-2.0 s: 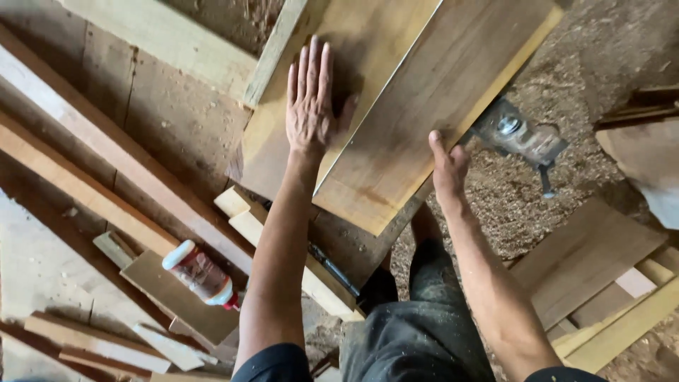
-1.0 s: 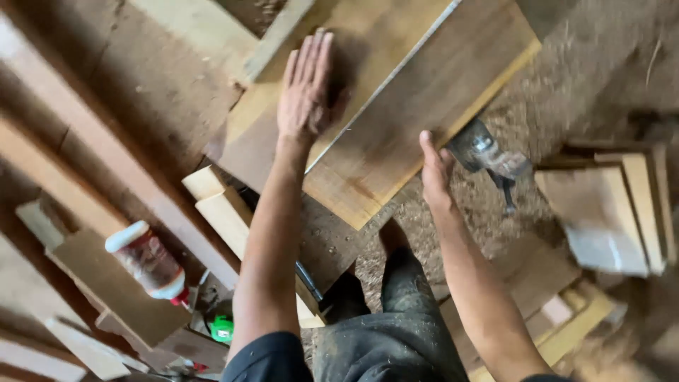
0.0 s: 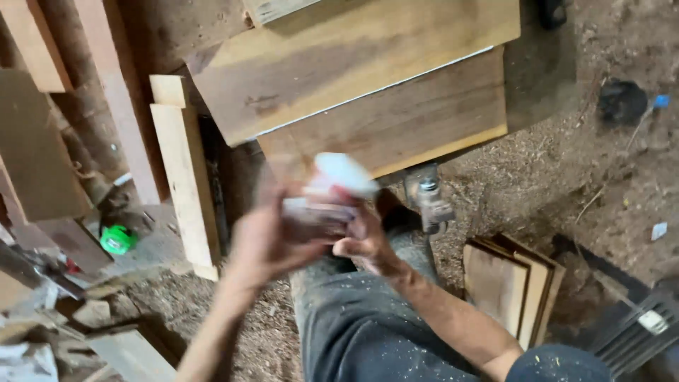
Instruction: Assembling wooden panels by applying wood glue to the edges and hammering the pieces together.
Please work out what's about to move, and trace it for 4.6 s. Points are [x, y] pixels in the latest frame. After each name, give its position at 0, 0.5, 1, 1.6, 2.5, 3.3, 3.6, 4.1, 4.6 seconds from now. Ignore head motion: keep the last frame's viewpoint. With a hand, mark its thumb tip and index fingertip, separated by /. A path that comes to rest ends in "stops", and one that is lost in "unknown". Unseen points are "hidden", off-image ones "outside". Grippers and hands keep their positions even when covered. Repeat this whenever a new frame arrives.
white glue bottle with red cap: [331, 199] [586, 133] [530, 105] [593, 87] [544, 94] [610, 116] [601, 127] [595, 106] [590, 96]
left hand: [322, 235]/[295, 159] [390, 172]/[366, 138] [380, 171]/[354, 139] [378, 167]/[354, 140] [379, 168]/[355, 139] [481, 116]/[472, 82] [515, 108]/[517, 76] [475, 117]/[469, 79] [432, 129]/[422, 96]
right hand: [350, 244]/[344, 193] [570, 123]/[594, 120] [490, 97]/[536, 88] [558, 85]/[626, 77] [512, 92]/[569, 77] [633, 107]/[610, 112] [629, 118]/[597, 117] [622, 95]/[588, 94] [620, 88]/[587, 87]

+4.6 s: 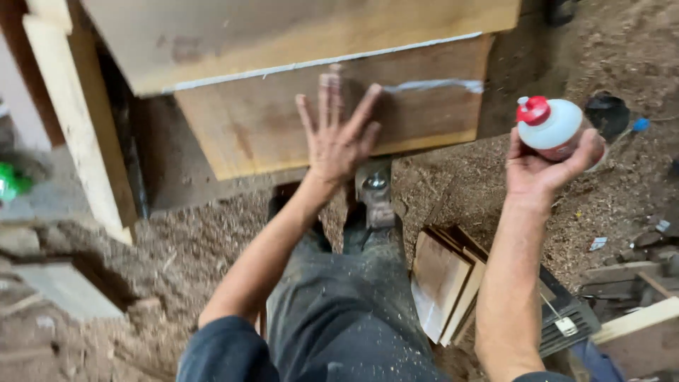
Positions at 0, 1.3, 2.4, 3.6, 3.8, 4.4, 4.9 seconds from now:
white glue bottle with red cap: [558, 132] [567, 106] [557, 112] [538, 137] [539, 137] [525, 139] [488, 151]
narrow brown wooden board: [334, 111] [334, 111] [334, 111] [310, 121] [311, 120] [309, 115] [306, 117]
left hand: [384, 130]/[375, 91] [341, 168]/[316, 131] [311, 164]/[322, 118] [277, 127]/[279, 53] [276, 127]/[276, 52] [268, 119]/[267, 47] [264, 118]/[264, 48]
right hand: [589, 135]/[560, 119] [525, 94]/[585, 89] [531, 102]/[573, 98] [509, 121]/[552, 130] [512, 118]/[546, 127] [500, 126]/[527, 135] [469, 133]/[511, 140]

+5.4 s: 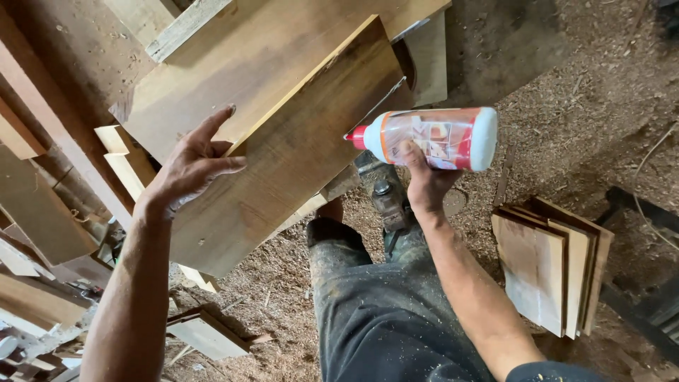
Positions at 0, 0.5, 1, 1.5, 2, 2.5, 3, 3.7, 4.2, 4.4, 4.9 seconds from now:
white glue bottle with red cap: [426, 138] [561, 139] [544, 137] [525, 120] [517, 98] [490, 111] [481, 106] [297, 167] [29, 225] [16, 200] [39, 143]
narrow brown wooden board: [294, 149] [313, 150] [346, 145] [350, 135] [348, 120] [339, 132] [336, 130] [319, 137] stops
left hand: [241, 166]/[227, 111] [251, 180]/[231, 114] [326, 197]/[332, 185] [326, 191]/[341, 167] [331, 179]/[338, 151] [304, 185]/[298, 154] [215, 177]/[186, 185] [209, 286]/[153, 242] outside [26, 193]/outside [76, 112]/outside
right hand: [397, 135]/[446, 120] [587, 136]/[558, 122] [575, 133]/[544, 120] [535, 116]/[497, 119] [518, 103]/[504, 86] [480, 117]/[479, 98] [464, 115]/[462, 96] [238, 185]/[254, 161] [125, 261]/[138, 247] [275, 213]/[292, 203] [326, 176]/[324, 192]

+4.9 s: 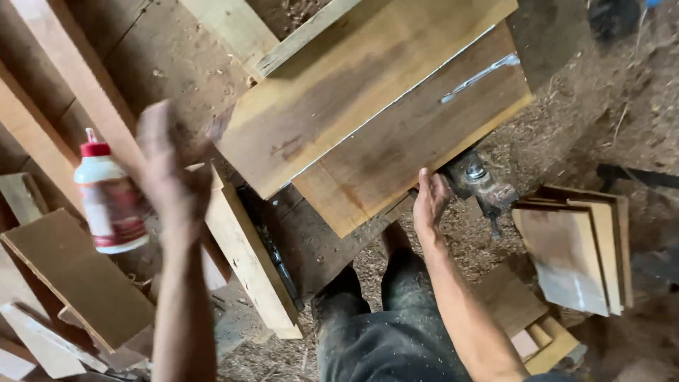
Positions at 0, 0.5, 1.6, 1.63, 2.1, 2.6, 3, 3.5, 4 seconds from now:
narrow brown wooden board: [414, 133] [432, 123] stops
wide yellowish wooden board: [361, 85] [372, 74] [408, 56] [408, 56] [408, 56] [408, 56] [399, 53] [381, 78] [375, 79]
metal pipe clamp with crank handle: [484, 184] [484, 184] [487, 178] [487, 176] [511, 154] [523, 148] stops
left hand: [201, 139]/[150, 110] [311, 64]/[290, 29] [438, 172]/[459, 132] [437, 172]/[459, 130] [455, 157]/[463, 116] [343, 29]/[320, 9] [337, 36]/[324, 13] [354, 31]/outside [326, 193]/[275, 197]
right hand: [425, 171]/[422, 188] [436, 166]/[430, 179] [486, 201]/[489, 170] [487, 201]/[491, 170] [510, 175]/[513, 149] [594, 135]/[572, 107] outside outside [457, 177]/[458, 176]

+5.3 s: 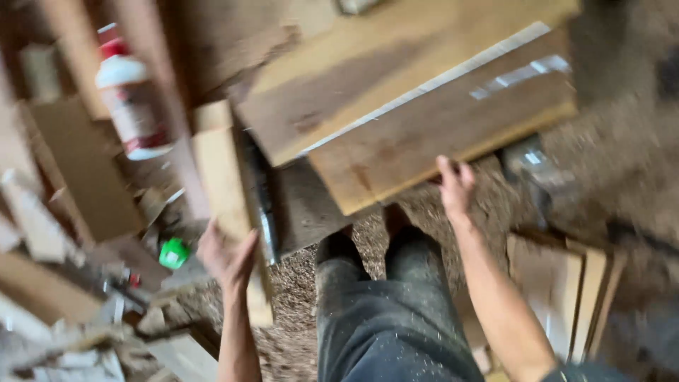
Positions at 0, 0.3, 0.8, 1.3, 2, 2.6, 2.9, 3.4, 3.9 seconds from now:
bunch of pale tenoned wooden strips: [231, 212] [309, 238] [536, 167] [517, 166] [494, 167] [471, 175] stops
metal pipe clamp with crank handle: [534, 170] [534, 170] [534, 170] [531, 185] [548, 183] [531, 190] [535, 189] [553, 186] [518, 195]
left hand: [258, 235]/[223, 219] [323, 300]/[279, 254] [487, 194]/[502, 164] [477, 188]/[504, 158] [469, 189]/[492, 161] [445, 98]/[425, 64] [442, 88]/[422, 55] [442, 90]/[423, 55] [459, 178]/[454, 161]
right hand: [439, 157]/[445, 163] [450, 168]/[452, 175] [500, 227]/[502, 221] [549, 182]/[536, 180] [580, 189]/[566, 194] [545, 190]/[533, 201] [546, 189]/[535, 198] [554, 191]/[585, 189] [534, 187]/[539, 173]

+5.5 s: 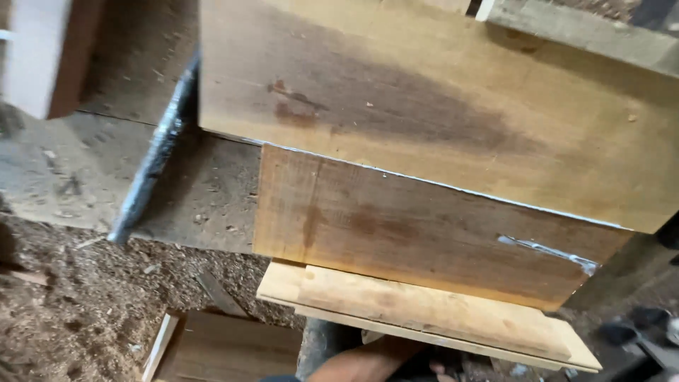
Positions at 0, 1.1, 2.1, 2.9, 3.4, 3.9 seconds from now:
metal pipe clamp with crank handle: hidden [467, 360] [465, 348] [444, 339] [429, 319] [456, 349]
left hand: [375, 266]/[373, 253] [410, 349]/[402, 334] [405, 305]/[402, 292] [435, 349]/[424, 322] [400, 340]/[410, 318] [397, 317]/[428, 306]
right hand: [453, 341]/[439, 335] outside/[467, 355] [448, 361]/[457, 349] [440, 299]/[431, 292] [401, 307]/[399, 302] outside/[456, 375]

